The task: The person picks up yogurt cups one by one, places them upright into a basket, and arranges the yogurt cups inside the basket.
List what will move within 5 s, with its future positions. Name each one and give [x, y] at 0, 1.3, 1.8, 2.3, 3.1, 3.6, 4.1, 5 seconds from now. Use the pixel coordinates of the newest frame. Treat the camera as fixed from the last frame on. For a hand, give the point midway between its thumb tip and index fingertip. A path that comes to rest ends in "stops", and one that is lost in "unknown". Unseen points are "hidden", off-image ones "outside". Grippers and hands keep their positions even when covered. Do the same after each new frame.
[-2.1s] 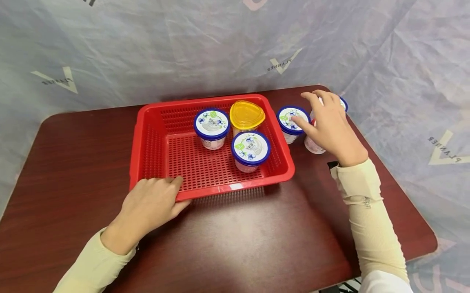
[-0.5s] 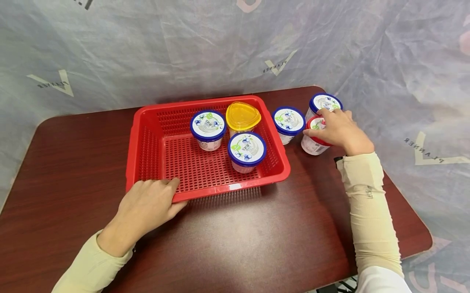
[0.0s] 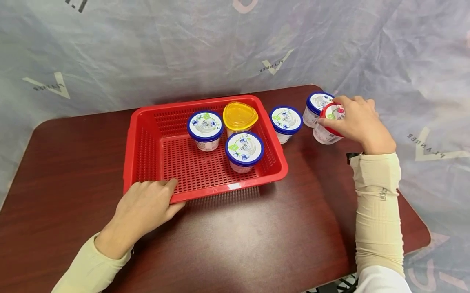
red-lidded strawberry yogurt cup: [331, 123] [324, 114] [323, 111] [315, 107] [287, 111] [259, 119] [235, 128] [201, 162]
right hand: [328, 109] [322, 103] [318, 102] [309, 102] [280, 111] [250, 121] [224, 133] [191, 171]

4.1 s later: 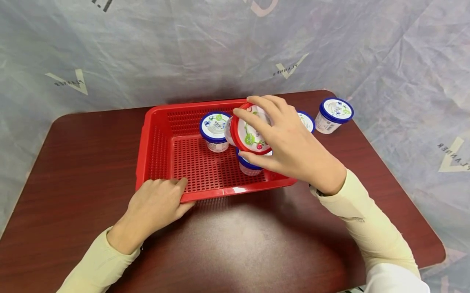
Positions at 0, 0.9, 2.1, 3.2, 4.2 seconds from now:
red-lidded strawberry yogurt cup: [250, 129] [212, 162] [215, 163] stops
right hand: [238, 134] [202, 171] [215, 168] [245, 151] [280, 116]

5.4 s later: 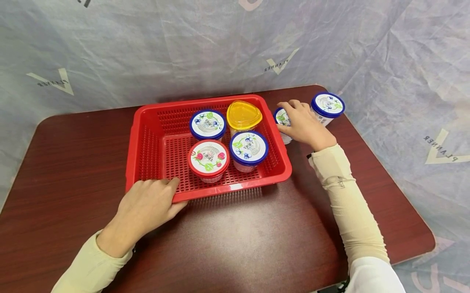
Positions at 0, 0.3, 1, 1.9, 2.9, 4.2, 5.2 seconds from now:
blue-lidded blueberry yogurt cup: [289, 124] [289, 124] [292, 119] [293, 115] [296, 108] [293, 104] [281, 108]
right hand: [278, 116] [279, 116] [282, 110] [284, 106] [287, 98] [283, 97] [270, 105]

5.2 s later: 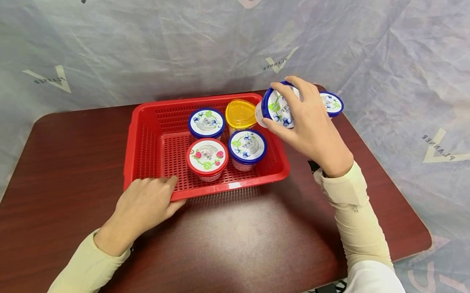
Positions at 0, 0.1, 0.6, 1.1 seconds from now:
blue-lidded blueberry yogurt cup: [280, 107] [277, 108] [266, 117] [258, 121]
right hand: [269, 104] [267, 105] [256, 116] [250, 121]

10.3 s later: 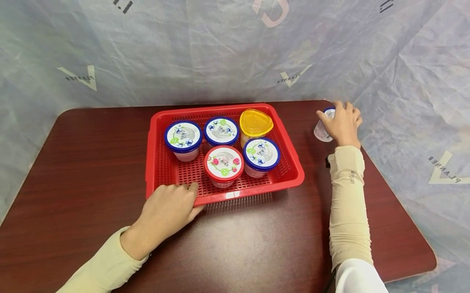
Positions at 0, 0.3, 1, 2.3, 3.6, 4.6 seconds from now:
blue-lidded blueberry yogurt cup: [330, 125] [329, 124] [328, 125] [319, 109] [301, 100] [224, 136]
right hand: [327, 105] [325, 110] [326, 111] [318, 98] [295, 96] [233, 140]

